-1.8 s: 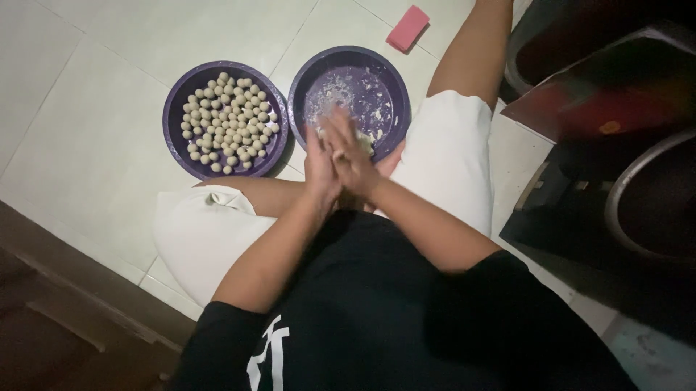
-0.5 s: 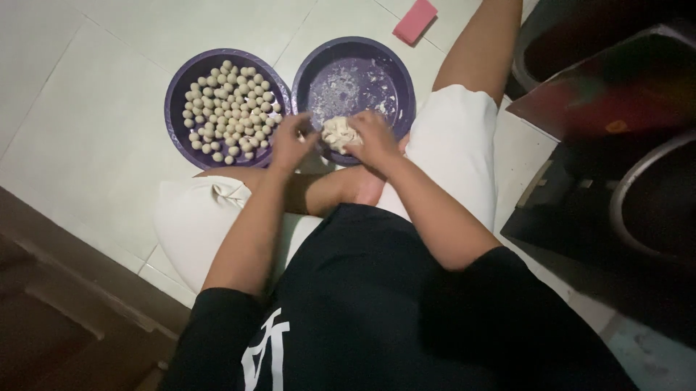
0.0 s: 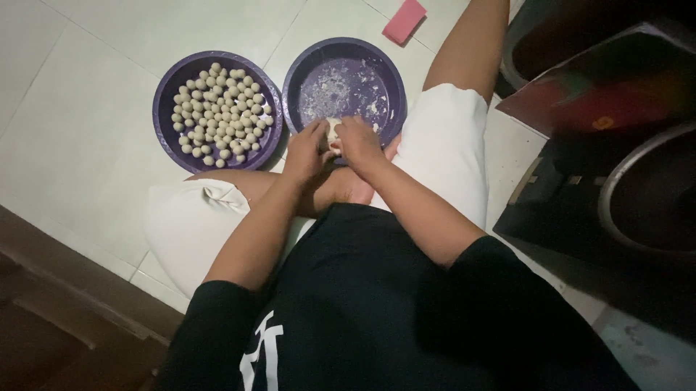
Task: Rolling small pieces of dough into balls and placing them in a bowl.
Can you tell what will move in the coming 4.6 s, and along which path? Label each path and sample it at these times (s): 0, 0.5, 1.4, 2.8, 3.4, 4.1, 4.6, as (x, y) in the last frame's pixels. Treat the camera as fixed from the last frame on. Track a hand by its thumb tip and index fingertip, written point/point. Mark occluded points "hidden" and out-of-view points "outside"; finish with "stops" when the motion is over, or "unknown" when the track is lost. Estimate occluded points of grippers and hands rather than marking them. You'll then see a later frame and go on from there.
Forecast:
large lump of dough: (334, 134) (340, 137) (361, 129) stops
left hand: (335, 155)/(329, 122) (335, 154)/(328, 124) (304, 109)/(328, 112) (301, 114)/(330, 115) (344, 102)/(360, 119) (309, 113)/(333, 117) (297, 102)/(325, 97)
right hand: (336, 144)/(338, 134) (342, 135)/(350, 129) (328, 153)/(322, 148) (323, 152)/(322, 148) (334, 139)/(309, 108) (315, 129)/(311, 95) (334, 145)/(309, 103)

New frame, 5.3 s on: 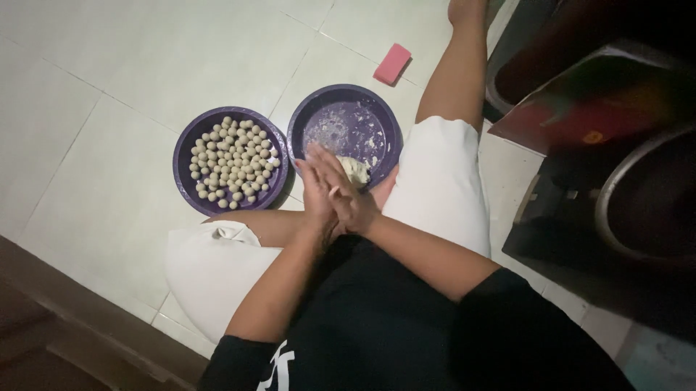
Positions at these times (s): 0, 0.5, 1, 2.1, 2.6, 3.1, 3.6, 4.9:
small dough ball: hidden (342, 178) hidden hidden (340, 193) (337, 192) (334, 192) (294, 182)
left hand: (299, 164)/(325, 150) (323, 172)/(332, 164) (305, 172)/(319, 157) (290, 164)/(316, 148) (296, 163)/(323, 146) (300, 163)/(329, 150) (288, 162)/(317, 144) (281, 161)/(288, 167)
right hand: (329, 188)/(305, 151) (356, 165)/(325, 135) (344, 186)/(317, 147) (355, 184)/(312, 141) (361, 182)/(322, 143) (354, 189)/(313, 147) (352, 181)/(318, 146) (328, 171)/(316, 149)

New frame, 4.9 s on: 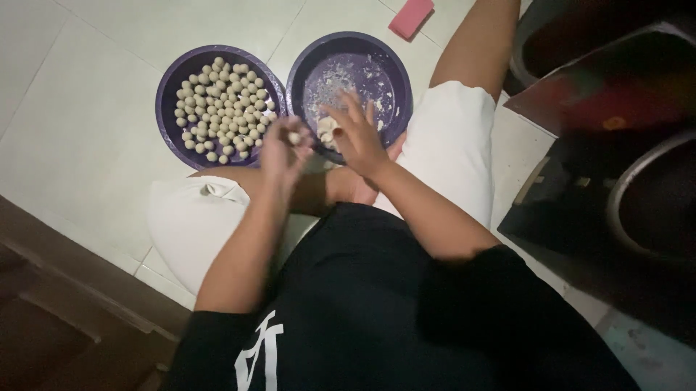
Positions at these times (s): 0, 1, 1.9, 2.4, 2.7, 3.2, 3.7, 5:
large lump of dough: (329, 131) (335, 141) (341, 144) (339, 142) (342, 142) (342, 141) (336, 132) (362, 131)
small dough ball: (294, 138) (258, 132) hidden hidden hidden hidden hidden hidden
left hand: (279, 113)/(287, 121) (271, 140)/(273, 145) (331, 166)/(334, 135) (333, 148)/(331, 146) (333, 150)/(331, 138) (313, 134)/(282, 109) (314, 134)/(295, 107) (339, 104)/(351, 117)
right hand: (333, 129)/(320, 103) (338, 155)/(335, 129) (340, 157)/(341, 138) (344, 151)/(349, 147) (347, 145)/(354, 142) (353, 136)/(353, 126) (337, 148)/(341, 133) (344, 123)/(324, 89)

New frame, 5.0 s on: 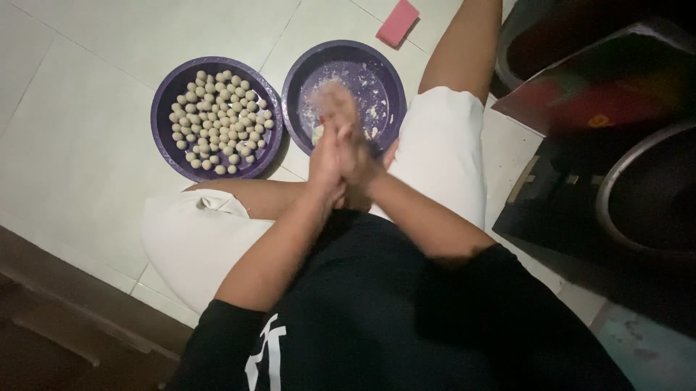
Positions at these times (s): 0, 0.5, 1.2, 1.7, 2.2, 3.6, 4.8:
left hand: (333, 110)/(344, 123) (326, 155)/(327, 132) (274, 141)/(291, 113) (279, 141)/(302, 106) (269, 137)/(283, 102) (290, 139)/(309, 111) (295, 139)/(315, 110)
right hand: (338, 129)/(317, 96) (345, 190)/(289, 122) (347, 161)/(302, 111) (354, 172)/(298, 118) (364, 135)/(313, 94) (363, 140)/(324, 96) (364, 148)/(321, 96)

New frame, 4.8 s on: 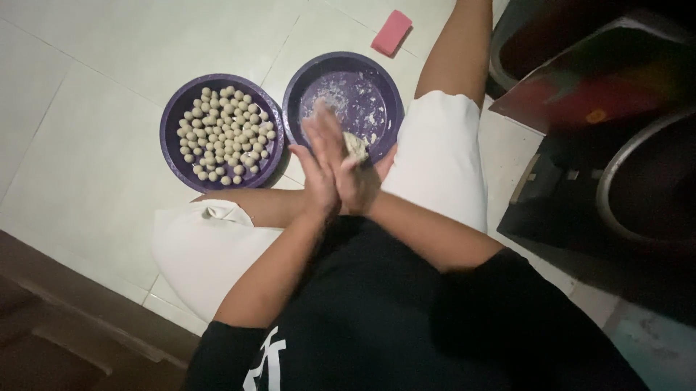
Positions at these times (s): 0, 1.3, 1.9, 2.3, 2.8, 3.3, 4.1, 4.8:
large lump of dough: (355, 147) (355, 147) (355, 147) (355, 147) (355, 147) (327, 149) (322, 147) (347, 148)
small dough ball: hidden (333, 174) (294, 156) (274, 147) (253, 137) hidden hidden hidden
left hand: (293, 150)/(313, 121) (284, 148)/(307, 119) (287, 142)/(308, 111) (295, 143)/(312, 126) (247, 140)/(260, 139) (287, 153)/(289, 150) (324, 173)/(319, 150) (322, 170)/(318, 149)
right hand: (358, 156)/(315, 107) (355, 157)/(318, 115) (344, 173)/(302, 128) (332, 195)/(289, 141) (336, 147)/(327, 125) (338, 152)/(337, 135) (326, 157)/(328, 152) (339, 135)/(345, 129)

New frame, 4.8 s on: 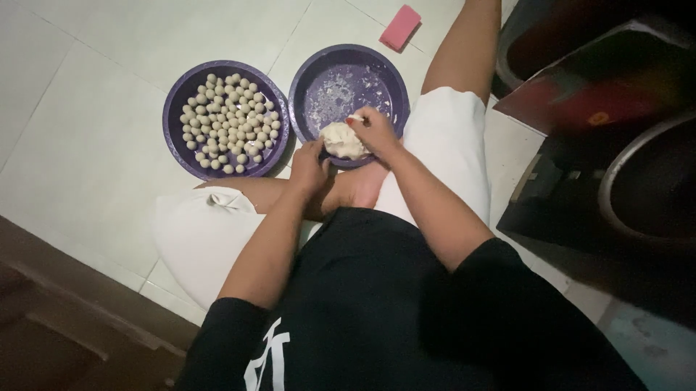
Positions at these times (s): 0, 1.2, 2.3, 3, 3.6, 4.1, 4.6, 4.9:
large lump of dough: (343, 140) (343, 140) (343, 140) (342, 133) (342, 132) (380, 132) stops
small dough ball: (357, 117) hidden hidden (302, 165) (301, 163) (306, 149) (322, 148) hidden
left hand: (326, 162)/(324, 141) (297, 124)/(331, 119) (289, 121)/(325, 117) (288, 132)/(310, 135) (281, 131)/(308, 132) (273, 119)/(313, 114) (297, 108)/(326, 103) (297, 119)/(323, 105)
right hand: (346, 128)/(351, 123) (352, 154)/(317, 116) (324, 171)/(308, 114) (339, 148)/(337, 135) (338, 148)/(341, 142) (337, 147)/(338, 138) (344, 154)/(331, 153) (336, 131)/(308, 97)

